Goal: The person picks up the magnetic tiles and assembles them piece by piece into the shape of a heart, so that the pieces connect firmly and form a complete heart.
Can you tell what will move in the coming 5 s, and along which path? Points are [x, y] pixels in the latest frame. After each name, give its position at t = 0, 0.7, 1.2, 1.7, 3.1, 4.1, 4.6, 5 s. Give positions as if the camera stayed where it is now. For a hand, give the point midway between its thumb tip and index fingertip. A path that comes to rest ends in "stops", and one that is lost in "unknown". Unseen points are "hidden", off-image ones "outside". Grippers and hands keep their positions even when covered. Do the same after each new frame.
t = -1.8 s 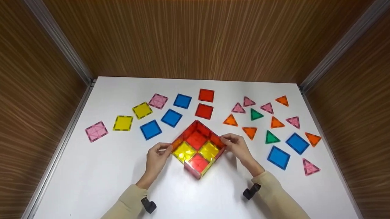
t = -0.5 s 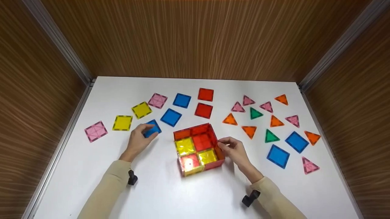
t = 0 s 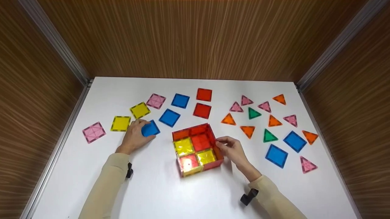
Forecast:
blue square tile: [150, 129] [151, 130] [152, 137] [163, 147] [173, 144] [173, 139] stops
left hand: [156, 127] [158, 129] [159, 134] [170, 144] [177, 142] [177, 135] [143, 130] [114, 131]

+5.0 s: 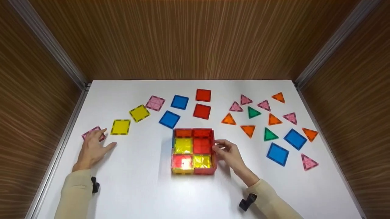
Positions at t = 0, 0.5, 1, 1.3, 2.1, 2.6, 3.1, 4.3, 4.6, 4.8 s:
pink square tile: [93, 136] [95, 136] [97, 137] [99, 139] [124, 127] [152, 130] [177, 136] [183, 138] stops
left hand: [114, 135] [105, 135] [103, 137] [104, 139] [129, 128] [157, 131] [183, 139] [154, 125] [131, 123] [126, 124]

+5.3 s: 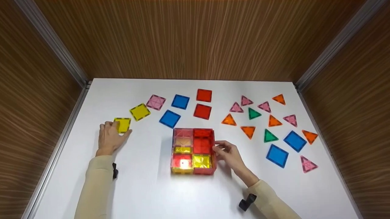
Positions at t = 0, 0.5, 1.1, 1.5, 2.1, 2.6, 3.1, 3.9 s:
yellow square tile: [121, 125] [129, 124] [160, 121] [185, 127] [202, 138] stops
left hand: [128, 125] [133, 125] [165, 123] [189, 130] [206, 141] [206, 142] [207, 141] [185, 160]
right hand: [216, 143] [216, 144] [216, 143] [216, 143] [216, 144] [217, 144] [217, 144] [206, 132]

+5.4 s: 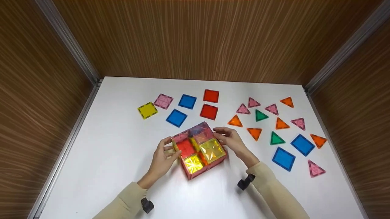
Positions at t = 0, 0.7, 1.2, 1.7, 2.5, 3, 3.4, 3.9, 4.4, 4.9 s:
blue square tile: [197, 130] [210, 133] stops
pink square tile: [202, 133] [211, 137] stops
yellow square tile: [213, 150] [211, 157] stops
yellow square tile: [147, 110] [147, 110] [147, 110] [148, 110] [151, 113] [161, 115] [175, 122] [188, 136] stops
left hand: [180, 142] [186, 135] [174, 125] [151, 110] [155, 115] [165, 117] [180, 125] [193, 139] [196, 138] [173, 113]
right hand: [217, 130] [222, 141] stops

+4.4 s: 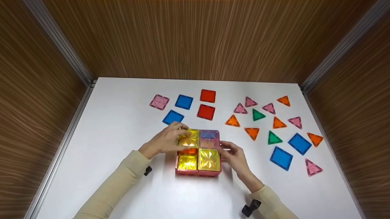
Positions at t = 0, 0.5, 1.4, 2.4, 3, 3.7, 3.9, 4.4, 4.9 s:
pink square tile: [160, 102] [160, 102] [155, 105] [153, 111] [159, 124] [185, 157] [186, 159] stops
left hand: [194, 140] [170, 114] [161, 113] [158, 110] [166, 125] [190, 160] [192, 163] [190, 157] [185, 151]
right hand: [221, 143] [221, 143] [221, 143] [221, 144] [221, 143] [221, 143] [221, 143] [221, 145] [220, 159]

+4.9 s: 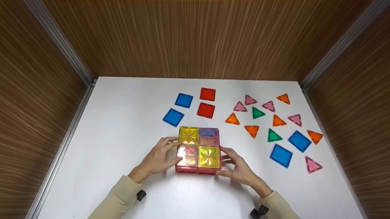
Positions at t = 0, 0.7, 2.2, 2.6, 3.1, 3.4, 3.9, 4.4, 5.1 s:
box of magnetic tiles: [199, 150] [162, 144] [134, 126] [129, 117] stops
blue square tile: [208, 132] [175, 127] [145, 111] [140, 103] stops
pink square tile: [209, 137] [174, 131] [144, 113] [139, 105] stops
yellow square tile: [209, 157] [172, 151] [139, 130] [134, 121] stops
yellow square tile: [189, 136] [154, 130] [124, 112] [120, 104] stops
pink square tile: [188, 156] [150, 149] [121, 129] [115, 120] stops
left hand: [185, 149] [149, 143] [130, 128] [126, 119] [127, 118] [149, 124] [197, 138] [232, 127] [233, 129]
right hand: [220, 157] [183, 150] [150, 133] [145, 125] [149, 127] [177, 131] [238, 124] [252, 129] [254, 129]

